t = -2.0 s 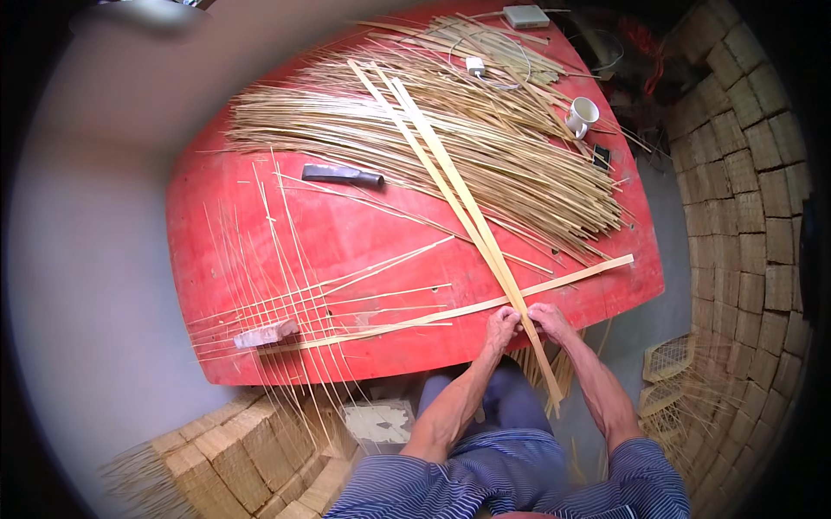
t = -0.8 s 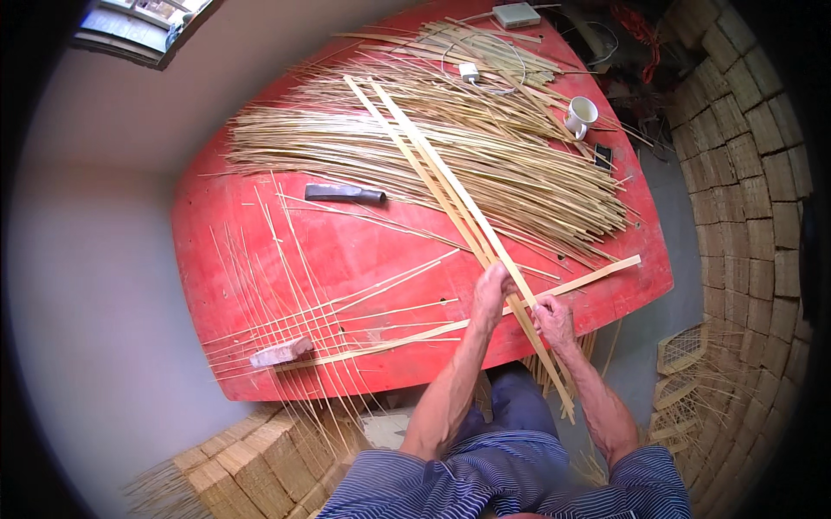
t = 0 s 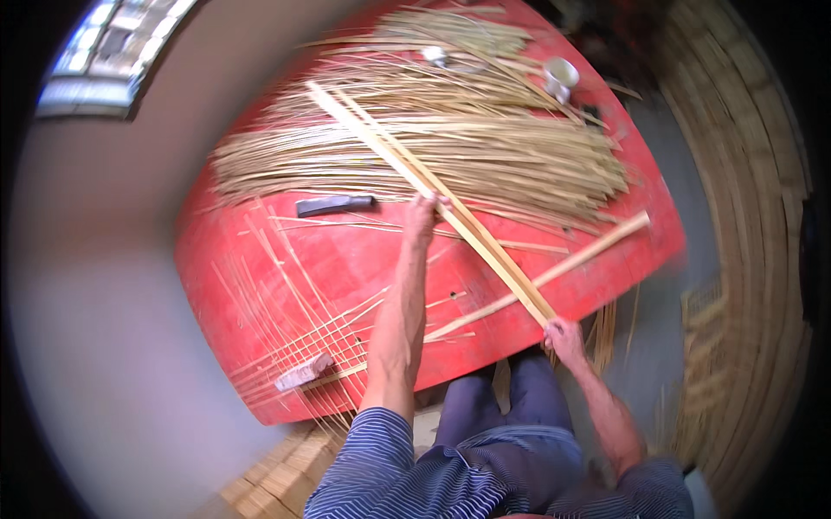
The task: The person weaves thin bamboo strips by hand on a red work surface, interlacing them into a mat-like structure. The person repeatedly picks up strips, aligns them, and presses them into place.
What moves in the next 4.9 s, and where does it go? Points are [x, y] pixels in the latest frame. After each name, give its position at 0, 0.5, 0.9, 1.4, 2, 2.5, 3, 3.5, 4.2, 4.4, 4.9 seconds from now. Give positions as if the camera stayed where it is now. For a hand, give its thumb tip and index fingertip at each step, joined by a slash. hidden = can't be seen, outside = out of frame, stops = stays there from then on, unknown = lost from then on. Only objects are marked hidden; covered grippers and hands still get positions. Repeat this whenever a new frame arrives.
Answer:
wide flat bamboo strip: [439, 210] [448, 254] [455, 253] [460, 257] [454, 260] [447, 266] [456, 253] [451, 246] [437, 234] [427, 209] [581, 150]
pair of wide flat bamboo strips: [454, 209] [469, 256] [478, 258] [485, 263] [479, 265] [524, 277] [498, 242] [436, 230] stops
left hand: [433, 190]/[436, 189] [400, 197]/[406, 197] [401, 191]/[408, 193] [397, 190]/[406, 190] [389, 192]/[396, 192] [383, 192]/[391, 194] [397, 193]/[402, 192] [395, 208]/[387, 194] [419, 232]/[414, 219] [409, 212]/[404, 195] [532, 428]/[543, 389]
right hand: [548, 327]/[546, 329] [537, 328]/[540, 323] [560, 341]/[564, 334] [600, 351]/[597, 334] [591, 345]/[586, 340] [586, 344]/[584, 329] [563, 337]/[557, 332] [602, 380]/[600, 384] [617, 390]/[616, 387] [616, 390]/[617, 389] [579, 279]/[562, 279]

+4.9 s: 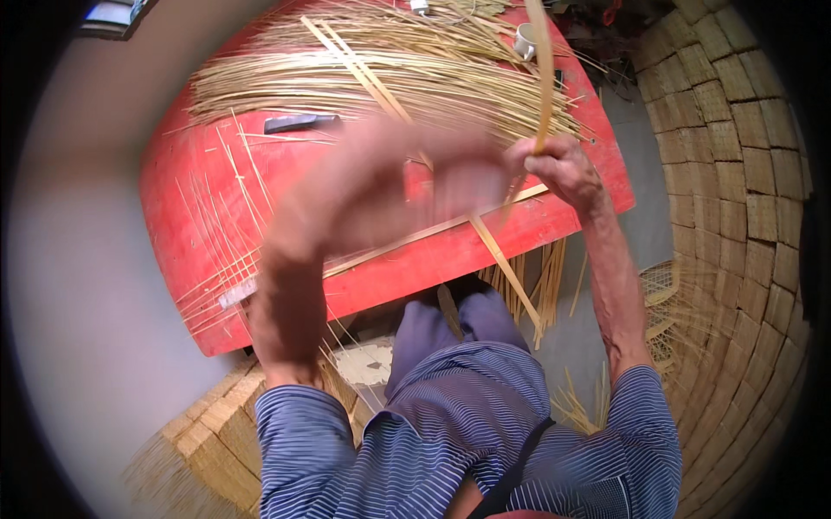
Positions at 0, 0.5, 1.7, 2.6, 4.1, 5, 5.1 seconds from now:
wide flat bamboo strip: [545, 84] [447, 125] [432, 148] [376, 170] [380, 166] [385, 172] [392, 164]
left hand: [475, 228]/[486, 198] [415, 241]/[431, 214] [343, 263]/[349, 252] [303, 291]/[304, 287] [310, 306]/[313, 297] [314, 307]/[310, 303] [314, 311]/[309, 307]
right hand: [525, 163]/[510, 163] [428, 182]/[412, 186] [405, 213]/[394, 213] [355, 230]/[345, 232] [354, 233]/[347, 234] [363, 229]/[356, 233] [374, 202]/[364, 209]

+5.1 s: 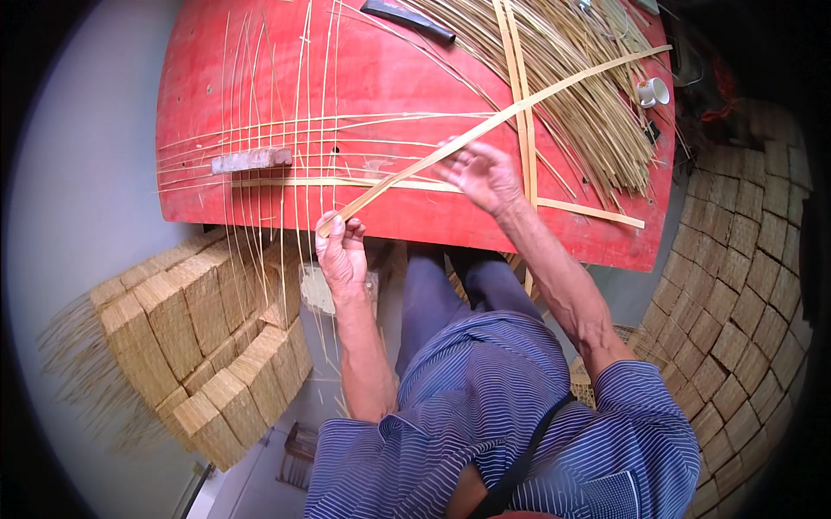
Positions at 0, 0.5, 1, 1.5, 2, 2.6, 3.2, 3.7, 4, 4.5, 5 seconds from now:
wide flat bamboo strip: [504, 114] [542, 181] [503, 207] [456, 215] [431, 205] [440, 189] [433, 190] [444, 203] [451, 208] [420, 228] [422, 224]
left hand: [336, 221]/[331, 214] [313, 218]/[307, 210] [317, 241]/[312, 232] [312, 247]/[307, 238] [298, 241]/[297, 217] [297, 213]/[297, 209] [296, 210]/[296, 207] [332, 252]/[322, 245] [337, 254]/[332, 249] [309, 256]/[306, 249] [295, 243]/[303, 245]
right hand: [474, 140]/[456, 140] [703, 148]/[689, 131] [623, 213]/[619, 219] [389, 209]/[384, 196] [350, 226]/[359, 232] [373, 206]/[373, 210] [336, 206]/[343, 214] [364, 213]/[370, 221] [379, 222]/[384, 229] [344, 238]/[348, 245] [350, 237]/[354, 245]

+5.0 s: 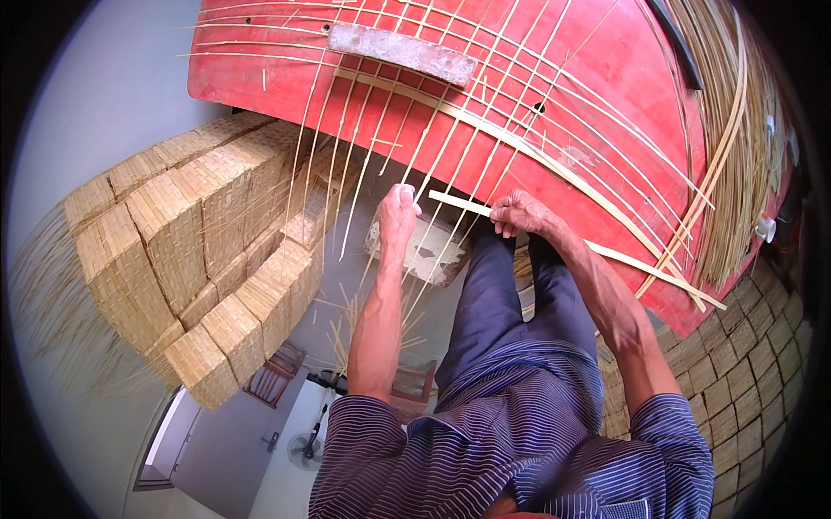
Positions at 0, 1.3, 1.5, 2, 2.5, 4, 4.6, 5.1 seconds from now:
wide flat bamboo strip: [592, 247] [587, 246] [601, 255] [585, 249] [563, 229] [533, 209] [528, 209] [511, 208]
left hand: [411, 187]/[414, 189] [423, 198]/[427, 193] [415, 199]/[417, 193] [402, 192]/[405, 187] [382, 177]/[386, 172] [378, 165]/[383, 158] [374, 172]/[388, 157] [343, 157]/[344, 151]
right hand: [494, 212]/[495, 223] [494, 224]/[498, 226] [560, 249]/[565, 244] [643, 294]/[647, 296] [469, 194]/[470, 189] [425, 173]/[430, 184] [417, 173]/[424, 181] [403, 180]/[404, 180]

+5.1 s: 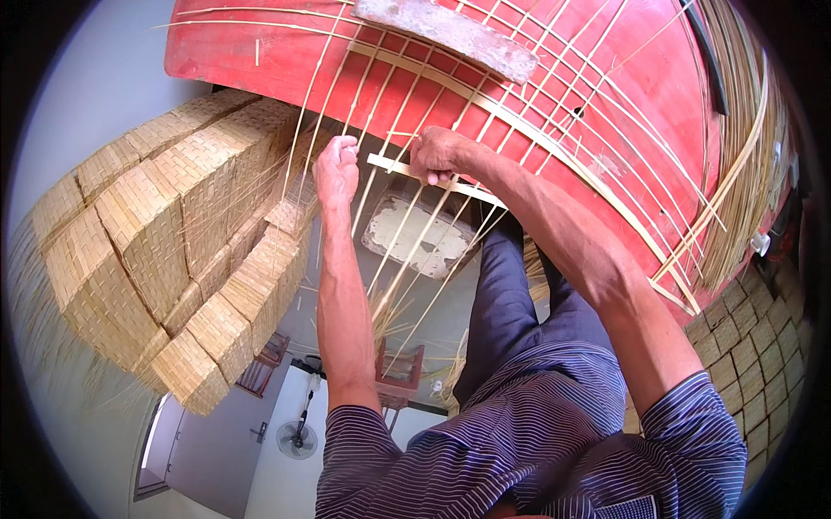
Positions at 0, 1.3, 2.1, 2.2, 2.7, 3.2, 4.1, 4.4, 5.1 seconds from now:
wide flat bamboo strip: [539, 215] [531, 190] [533, 175] [532, 173] [534, 170] [537, 153] [536, 153] [540, 154] [579, 181]
left hand: [349, 146]/[350, 139] [377, 130]/[373, 132] [372, 107]/[373, 108] [373, 102]/[374, 103] [374, 93]/[370, 95] [380, 79]/[374, 81] [402, 95]/[396, 67] [419, 91]/[434, 72] [487, 134]/[486, 118]
right hand: [421, 176]/[422, 176] [497, 170]/[513, 160] [510, 160]/[513, 144] [512, 157]/[516, 141] [510, 152]/[516, 133] [512, 137]/[519, 133] [518, 135]/[523, 132] [518, 134]/[521, 129] [588, 203]/[593, 192]

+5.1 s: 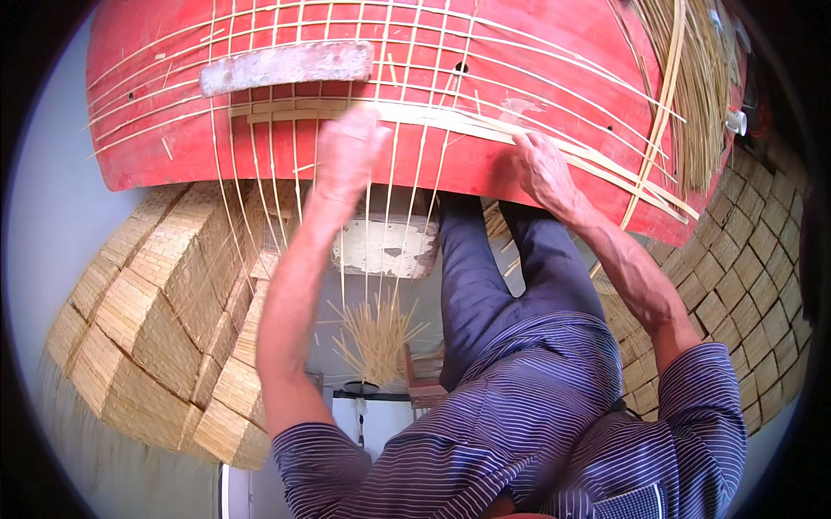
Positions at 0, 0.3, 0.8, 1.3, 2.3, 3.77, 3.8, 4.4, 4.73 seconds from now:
wide flat bamboo strip: [500, 135] [510, 138] [511, 146] [508, 146] [514, 162] [558, 159] [557, 159] [563, 186] [533, 188]
left hand: [384, 130]/[375, 117] [450, 131]/[438, 131] [442, 121]/[430, 126] [441, 121]/[431, 127] [439, 119]/[430, 123] [520, 143]/[508, 143] [520, 142]/[508, 143] [517, 140]/[507, 140] [526, 139]/[518, 140]
right hand: [519, 154]/[519, 140] [542, 160]/[541, 145] [527, 150]/[533, 150] [485, 138]/[490, 148] [464, 138]/[465, 152] [575, 162]/[575, 163] [572, 164]/[571, 166] [523, 153]/[525, 161] [493, 151]/[499, 156]

